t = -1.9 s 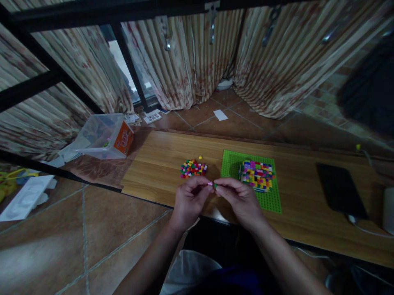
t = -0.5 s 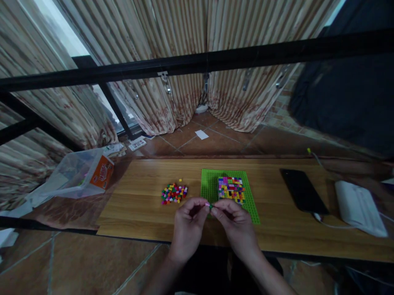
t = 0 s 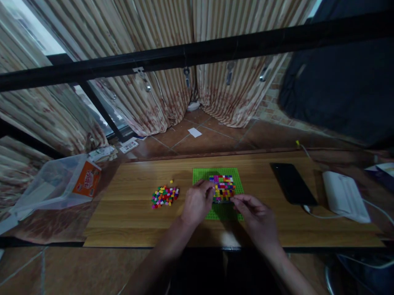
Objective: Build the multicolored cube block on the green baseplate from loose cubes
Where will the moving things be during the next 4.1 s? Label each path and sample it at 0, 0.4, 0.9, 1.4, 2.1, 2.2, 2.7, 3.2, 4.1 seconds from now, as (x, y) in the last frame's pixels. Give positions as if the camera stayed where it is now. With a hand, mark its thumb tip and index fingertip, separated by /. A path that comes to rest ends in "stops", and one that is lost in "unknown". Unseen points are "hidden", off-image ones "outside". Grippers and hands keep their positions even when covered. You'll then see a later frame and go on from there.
left hand: (212, 189)/(217, 189) (213, 189)/(218, 189) (212, 189)/(213, 180) (212, 190)/(214, 179) (219, 189)/(211, 177) (219, 189)/(212, 176) (181, 211)/(181, 201) (169, 214)/(169, 205) (174, 205)/(176, 202)
right hand: (234, 200)/(233, 199) (228, 183)/(229, 177) (215, 182)/(221, 173) (215, 181)/(221, 173) (226, 187)/(226, 178) (226, 187)/(226, 178) (227, 190)/(224, 185) (180, 195)/(175, 192) (186, 213)/(187, 210)

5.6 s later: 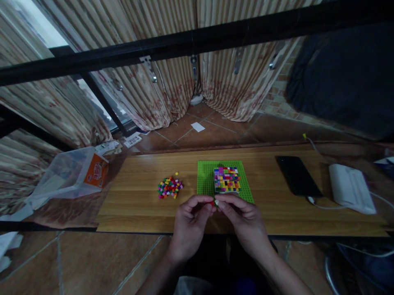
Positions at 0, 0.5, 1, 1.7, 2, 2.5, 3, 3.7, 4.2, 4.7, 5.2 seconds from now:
white cube: (217, 202) (216, 203) (214, 204) (216, 187) (215, 180) (216, 179) (217, 179) (215, 180) (217, 179) (218, 180) hidden
left hand: (214, 205)/(215, 202) (216, 208)/(210, 198) (214, 207)/(210, 201) (211, 194)/(210, 185) (213, 194)/(214, 180) (218, 196)/(217, 178) (219, 196)/(217, 177) (215, 198)/(217, 179) (215, 195)/(219, 179) (214, 194)/(220, 183) (175, 207)/(176, 199)
right hand: (220, 203)/(215, 199) (219, 206)/(216, 202) (216, 206)/(213, 202) (217, 188)/(215, 186) (215, 179)/(214, 179) (218, 177)/(216, 175) (215, 175)/(218, 171) (219, 181)/(215, 176) (217, 179)/(215, 179) (218, 181)/(216, 178) (194, 195)/(191, 190)

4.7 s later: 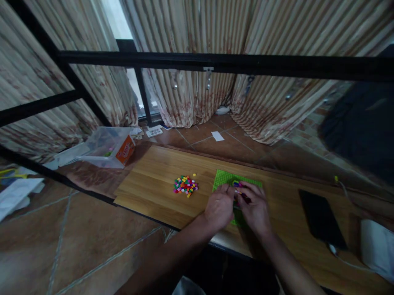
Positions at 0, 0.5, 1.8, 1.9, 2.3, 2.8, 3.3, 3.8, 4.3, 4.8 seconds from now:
yellow cube: hidden hidden (210, 208) (214, 211) (241, 227) (291, 285) outside (277, 230) (262, 201) (258, 200)
pink cube: hidden hidden (219, 208) (222, 210) (246, 228) (304, 291) outside hidden hidden hidden
left hand: (229, 205)/(238, 195) (187, 204)/(190, 197) (214, 213)/(214, 208) (216, 213)/(218, 209) (243, 232)/(240, 225) (290, 290)/(280, 272) outside (267, 256)/(268, 245) (257, 222)/(258, 205) (258, 219)/(257, 202)
right hand: (237, 193)/(234, 190) (210, 199)/(207, 193) (219, 210)/(218, 205) (225, 213)/(223, 208) (248, 233)/(245, 226) outside/(302, 290) outside (270, 264)/(260, 254) (265, 205)/(260, 203) (260, 204)/(257, 203)

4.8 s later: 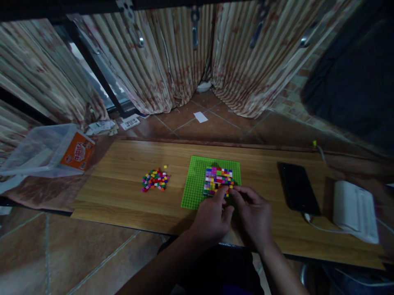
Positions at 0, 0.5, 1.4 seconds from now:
left hand: (231, 208)/(231, 188) (234, 208)/(230, 188) (203, 216)/(206, 198)
right hand: (233, 191)/(231, 190) (234, 187)/(232, 188) (239, 195)/(238, 194)

